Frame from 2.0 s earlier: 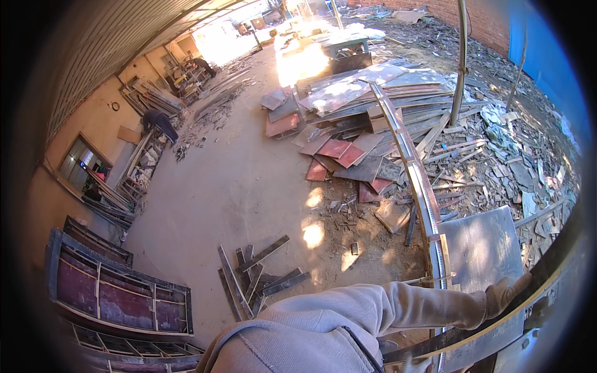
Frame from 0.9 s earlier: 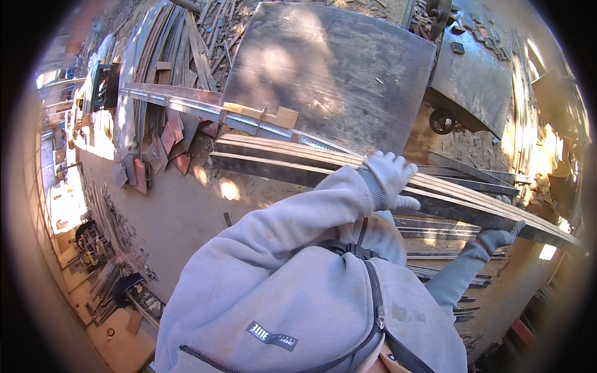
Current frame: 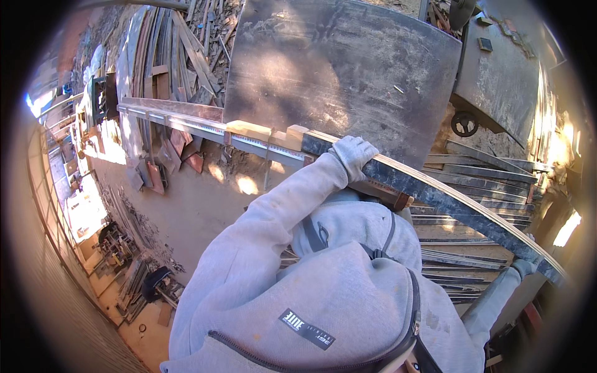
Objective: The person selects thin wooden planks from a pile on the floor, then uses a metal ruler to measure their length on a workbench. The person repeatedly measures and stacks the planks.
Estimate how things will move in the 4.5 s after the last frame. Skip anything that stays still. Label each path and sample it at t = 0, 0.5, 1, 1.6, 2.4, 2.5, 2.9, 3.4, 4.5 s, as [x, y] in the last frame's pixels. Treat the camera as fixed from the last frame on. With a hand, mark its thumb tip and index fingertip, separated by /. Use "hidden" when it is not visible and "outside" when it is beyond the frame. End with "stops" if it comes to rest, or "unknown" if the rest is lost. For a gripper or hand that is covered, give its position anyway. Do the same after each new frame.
long bundle of dark-faced plywood strips: [452, 203] [440, 204] [427, 204] [423, 205] [422, 209] [422, 208] [423, 206] [437, 203] [436, 187]
sliding saw table with ruler fence: [343, 75] [343, 75] [343, 75] [343, 75] [343, 75] [343, 75] [343, 75] [352, 84] [350, 67]
left hand: [369, 173]/[377, 152] [372, 180]/[378, 155] [350, 170]/[351, 150] [347, 168]/[351, 153] [350, 172]/[355, 155] [350, 173]/[354, 155] [350, 174]/[354, 157] [354, 160]/[352, 148] [357, 143]/[351, 137]
right hand: [544, 254]/[533, 237] [537, 240]/[524, 224] [518, 240]/[506, 228] [503, 225]/[500, 229] [497, 225]/[492, 229] [495, 222]/[488, 227] [491, 224]/[486, 227] [493, 214]/[489, 215] [460, 206]/[464, 188]

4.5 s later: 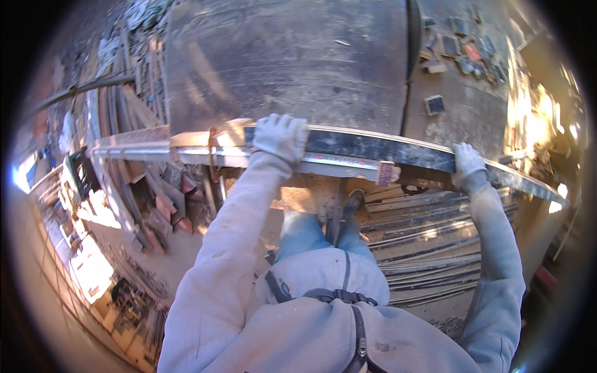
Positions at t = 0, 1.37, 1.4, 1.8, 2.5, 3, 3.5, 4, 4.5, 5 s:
long bundle of dark-faced plywood strips: [420, 154] [454, 149] [454, 148] [457, 149] [455, 148] [455, 147] [496, 182] [477, 211] [444, 259] [439, 254]
short stack of dark-faced plywood strips: hidden hidden hidden hidden hidden hidden [336, 113] [326, 186] [318, 253] [315, 265]
sliding saw table with ruler fence: [289, 58] [291, 27] [291, 28] [290, 31] [292, 28] [293, 23] [288, 14] [279, 79] [289, 159] [286, 178]
left hand: [305, 127]/[299, 124] [303, 111]/[298, 107] [303, 111]/[298, 107] [324, 160]/[320, 101] [307, 146]/[322, 102] [307, 142]/[320, 99] [312, 134]/[323, 89] [316, 198]/[323, 166] [315, 255]/[313, 240] [312, 275]/[309, 254]
right hand: [458, 171]/[455, 148] [445, 149]/[446, 128] [445, 150]/[446, 128] [445, 142]/[446, 125] [445, 145]/[445, 128] [447, 141]/[447, 126] [452, 126]/[455, 112] [445, 213]/[443, 197] [414, 261]/[410, 262] [420, 256]/[411, 258]

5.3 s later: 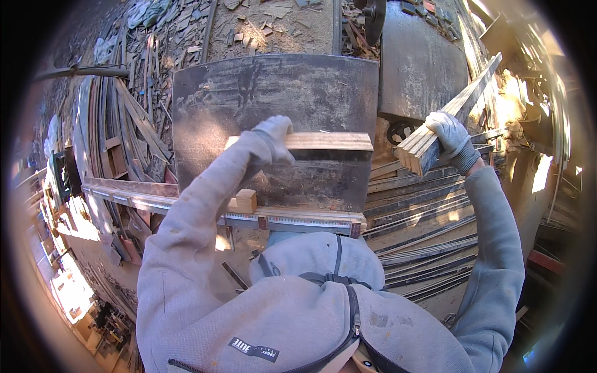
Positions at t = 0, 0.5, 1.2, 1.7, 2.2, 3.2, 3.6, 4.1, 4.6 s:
long bundle of dark-faced plywood strips: [455, 112] [452, 106] [386, 151] [377, 157] [377, 194] [386, 194] [386, 206] [377, 211] [374, 213]
short stack of dark-faced plywood strips: [300, 142] [280, 90] stops
left hand: [291, 163]/[286, 136] [329, 108]/[304, 92] [218, 196]/[224, 191] [220, 190]/[226, 185] [268, 166]/[261, 176] [342, 204]/[344, 176] [315, 206]/[316, 189] [308, 213]/[309, 196] [308, 214]/[311, 197]
right hand: [430, 148]/[427, 124] [418, 128]/[410, 112] [409, 148]/[404, 123] [425, 146]/[412, 131] [444, 199]/[443, 185] [442, 209]/[445, 198] [440, 210]/[438, 198] [438, 214]/[435, 198] [436, 217]/[432, 199]

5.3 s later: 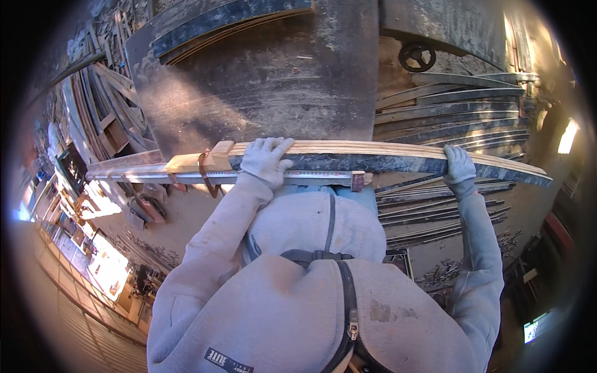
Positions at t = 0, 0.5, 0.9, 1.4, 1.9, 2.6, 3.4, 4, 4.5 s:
long bundle of dark-faced plywood strips: [396, 158] [405, 154] [403, 151] [403, 148] [394, 142] [407, 141] [413, 122] [454, 185] [430, 215]
short stack of dark-faced plywood strips: hidden hidden hidden hidden hidden hidden hidden [307, 150] [311, 214]
sliding saw table with ruler fence: [257, 70] [260, 63] [266, 67] [266, 65] [249, 68] [268, 61] [262, 40] [261, 81] [267, 167]
left hand: [289, 162]/[291, 140] [289, 150]/[285, 135] [287, 142]/[282, 130] [284, 134]/[280, 125] [307, 150]/[290, 112] [299, 157]/[300, 122] [291, 132]/[298, 97] [307, 166]/[297, 122] [309, 224]/[308, 203]
right hand: [448, 167]/[446, 145] [447, 160]/[446, 141] [449, 158]/[448, 140] [431, 154]/[431, 136] [430, 148]/[432, 130] [430, 140]/[431, 127] [437, 121]/[437, 109] [426, 184]/[425, 175] [404, 217]/[401, 213]

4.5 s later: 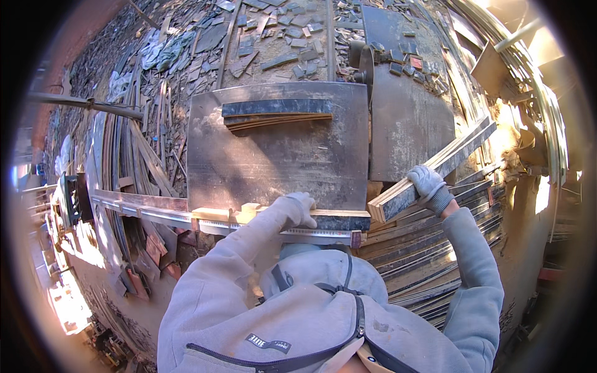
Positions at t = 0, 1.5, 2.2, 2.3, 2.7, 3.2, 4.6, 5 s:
long bundle of dark-faced plywood strips: [438, 168] [432, 150] [430, 147] [427, 149] [408, 159] [366, 182] [353, 202] [355, 213]
short stack of dark-faced plywood strips: [315, 219] [294, 168] [293, 154] [297, 149] [295, 137] stops
sliding saw table with ruler fence: [278, 147] [274, 183] stops
left hand: [313, 226]/[312, 208] [275, 165]/[286, 169] [291, 145]/[285, 154] [297, 133]/[278, 118] [297, 130]/[286, 132] [322, 179]/[324, 188] [274, 239]/[274, 234] [270, 204]/[269, 212]
right hand: [416, 189]/[411, 178] [423, 160]/[416, 152] [421, 157]/[415, 148] [409, 161]/[413, 144] [421, 154]/[417, 145] [362, 186]/[358, 177] [399, 179]/[387, 161] [388, 184]/[377, 168]

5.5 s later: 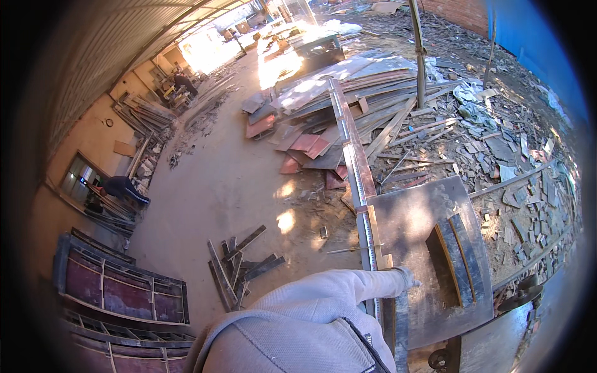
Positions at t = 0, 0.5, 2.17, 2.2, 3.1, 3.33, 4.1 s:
sliding saw table with ruler fence: [431, 263] [431, 263] [431, 263] [431, 263] [431, 263] [458, 277] [461, 285]
left hand: [419, 288]/[409, 281] [406, 307]/[408, 290] [406, 314]/[416, 309] [405, 314]/[416, 309] [406, 315]/[414, 309] [408, 314]/[414, 307] [413, 309]/[419, 302]
right hand: [428, 366]/[441, 354] outside/[436, 363] outside outside outside outside outside

